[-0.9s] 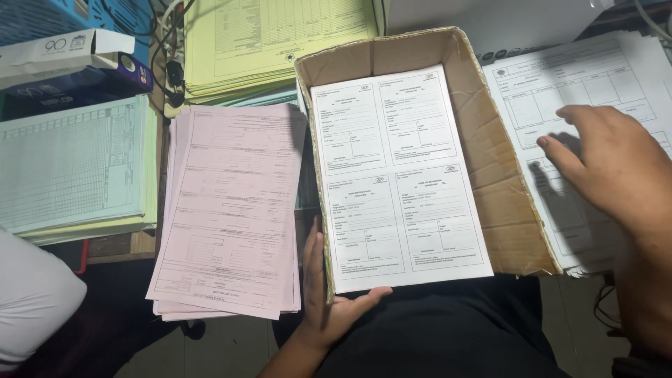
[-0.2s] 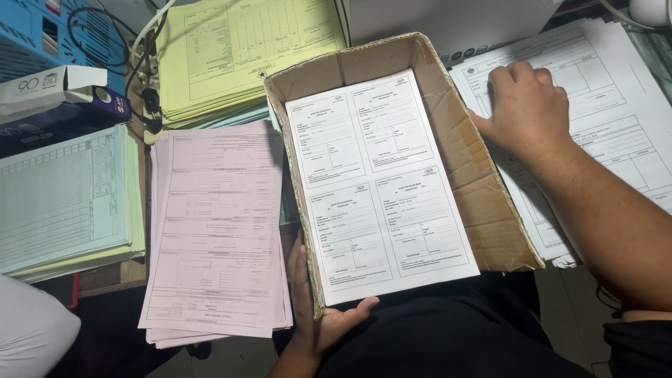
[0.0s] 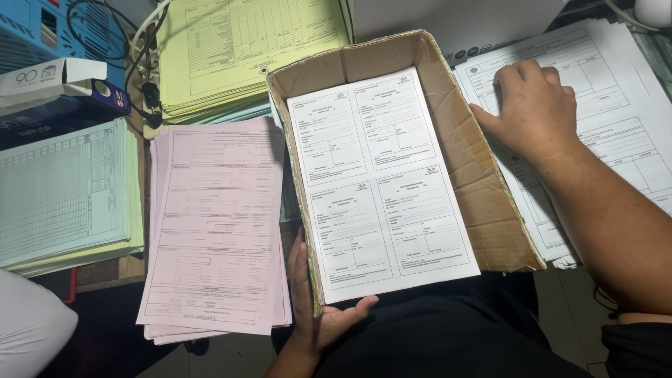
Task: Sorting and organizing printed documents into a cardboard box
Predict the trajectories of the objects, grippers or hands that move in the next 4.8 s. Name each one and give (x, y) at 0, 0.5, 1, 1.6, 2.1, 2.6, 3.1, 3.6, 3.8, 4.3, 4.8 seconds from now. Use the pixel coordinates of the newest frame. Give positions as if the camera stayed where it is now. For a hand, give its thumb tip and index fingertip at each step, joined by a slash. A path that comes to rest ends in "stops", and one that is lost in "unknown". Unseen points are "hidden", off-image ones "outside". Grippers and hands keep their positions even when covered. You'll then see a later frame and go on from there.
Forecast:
white printed form sheet: (580, 142) (580, 142) (580, 142) (581, 140) (582, 139) (576, 139) (579, 139) (577, 138) (569, 143) (548, 151) (542, 149)
left hand: (374, 299)/(302, 246) (372, 295)/(303, 245) (370, 296)/(302, 245) (367, 297)/(302, 244) (364, 294)/(301, 243) (364, 295)/(301, 243) (363, 294)/(300, 242) (350, 333)/(295, 247) (307, 331)/(266, 283) (275, 221)/(255, 201) (256, 211)/(250, 187)
right hand: (465, 110)/(502, 90) (466, 114)/(498, 87) (459, 121)/(497, 89) (496, 98)/(504, 103) (502, 98)/(509, 100) (484, 111)/(495, 85) (471, 116)/(488, 83) (501, 102)/(512, 103) (495, 117)/(504, 116) (496, 116)/(506, 120) (499, 115)/(513, 118)

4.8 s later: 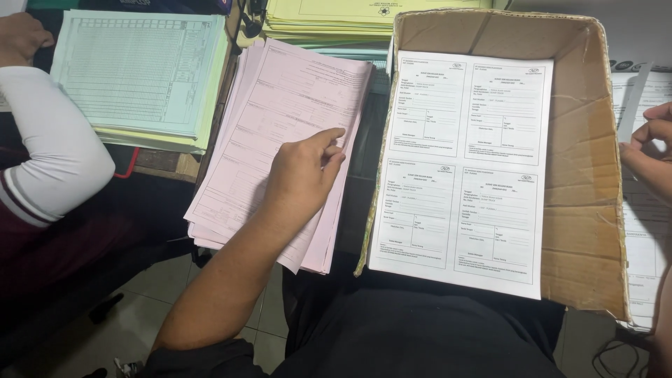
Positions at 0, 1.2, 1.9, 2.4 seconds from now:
pink printed form sheet: (286, 150) (475, 175) (475, 175) (470, 170)
white printed form sheet: (653, 200) outside (671, 178) (663, 154)
left hand: (341, 156)/(342, 130) (397, 187)/(388, 219) (476, 309)/(488, 315) (466, 293)/(489, 269)

